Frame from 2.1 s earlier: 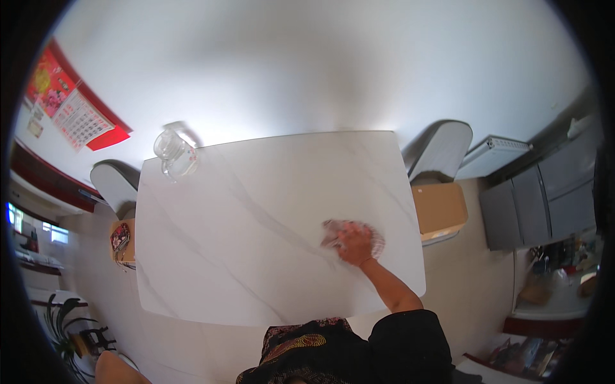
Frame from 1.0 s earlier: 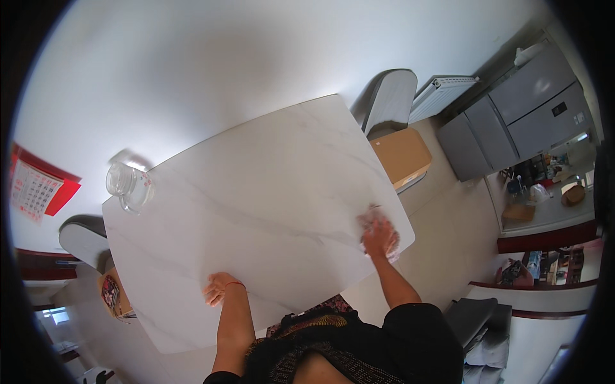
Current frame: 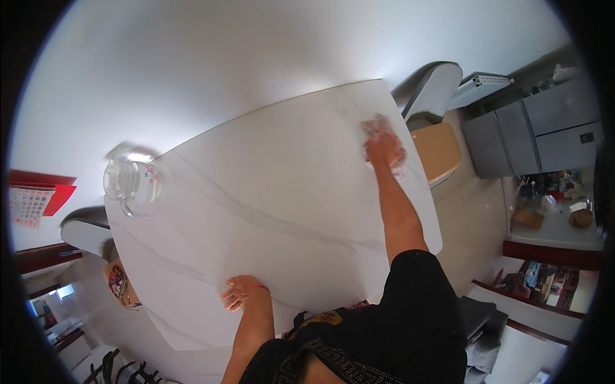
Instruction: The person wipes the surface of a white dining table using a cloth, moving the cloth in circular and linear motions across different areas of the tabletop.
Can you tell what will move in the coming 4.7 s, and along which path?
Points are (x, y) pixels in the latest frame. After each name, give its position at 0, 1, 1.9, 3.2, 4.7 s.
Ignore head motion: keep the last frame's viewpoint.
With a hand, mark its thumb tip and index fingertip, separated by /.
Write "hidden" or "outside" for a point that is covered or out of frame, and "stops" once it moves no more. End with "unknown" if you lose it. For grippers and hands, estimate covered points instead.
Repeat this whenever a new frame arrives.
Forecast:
pink and white striped cloth: (383, 145) (367, 112) (205, 153) (424, 250) (308, 285)
right hand: (371, 139)/(381, 132) (357, 105)/(368, 100) (192, 169)/(185, 157) (418, 241)/(429, 234) (295, 289)/(292, 278)

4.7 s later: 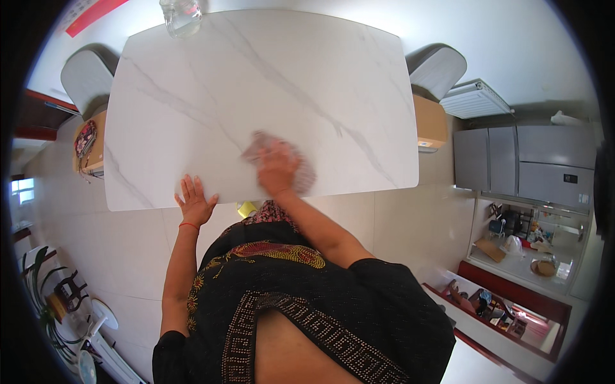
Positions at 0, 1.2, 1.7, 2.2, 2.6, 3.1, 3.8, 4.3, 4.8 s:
pink and white striped cloth: (280, 163) (355, 118) (329, 142) (288, 143) (256, 142) (221, 141) (149, 184) (175, 158) (124, 180)
left hand: (215, 198)/(195, 179) (234, 184)/(198, 175) unknown
right hand: (265, 163)/(267, 149) (341, 114)/(350, 105) (312, 152)/(310, 140) (301, 126)/(309, 111) (344, 145)/(358, 133) (341, 149)/(358, 133) (343, 136)/(363, 131) (282, 150)/(313, 123) unknown

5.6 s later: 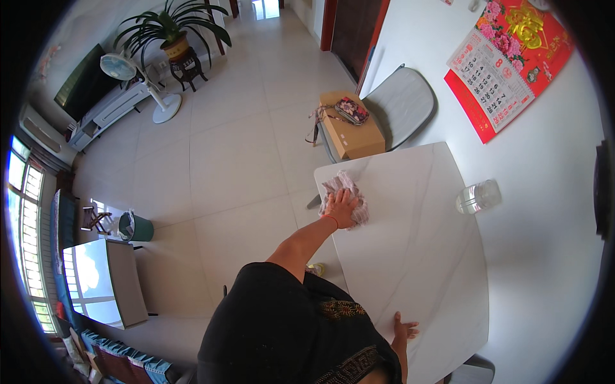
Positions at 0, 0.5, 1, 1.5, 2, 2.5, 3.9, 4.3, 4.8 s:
pink and white striped cloth: (343, 200) (373, 271) (346, 228) (355, 259) (332, 181) (338, 178) hidden (392, 172) (384, 185)
left hand: (355, 225)/(358, 201) (366, 294)/(383, 279) (357, 251)/(362, 231) (349, 285)/(368, 268) (339, 204)/(342, 180) (345, 198)/(349, 174) unknown
right hand: (397, 313)/(418, 324) (378, 326)/(401, 330) unknown

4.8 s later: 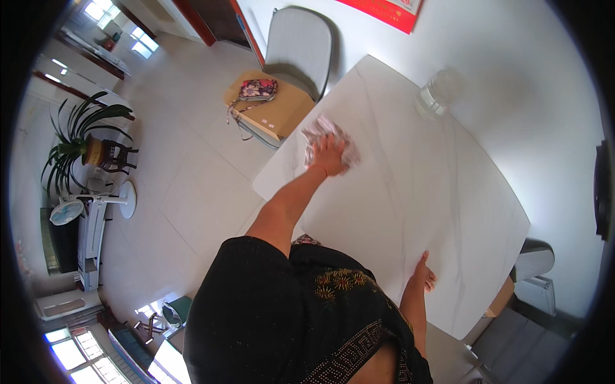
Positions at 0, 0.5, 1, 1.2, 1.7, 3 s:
pink and white striped cloth: (331, 146) (303, 197) (311, 197) (359, 233) (307, 192) (352, 101)
left hand: (346, 168)/(342, 140) (317, 224)/(317, 196) (330, 221)/(327, 194) (362, 264)/(376, 240) (318, 222)/(321, 193) (364, 121)/(361, 97)
right hand: (428, 251)/(433, 279) (419, 254)/(435, 275) (399, 281)/(423, 283) (400, 281)/(424, 285) (401, 282)/(425, 286) (412, 264)/(412, 279)

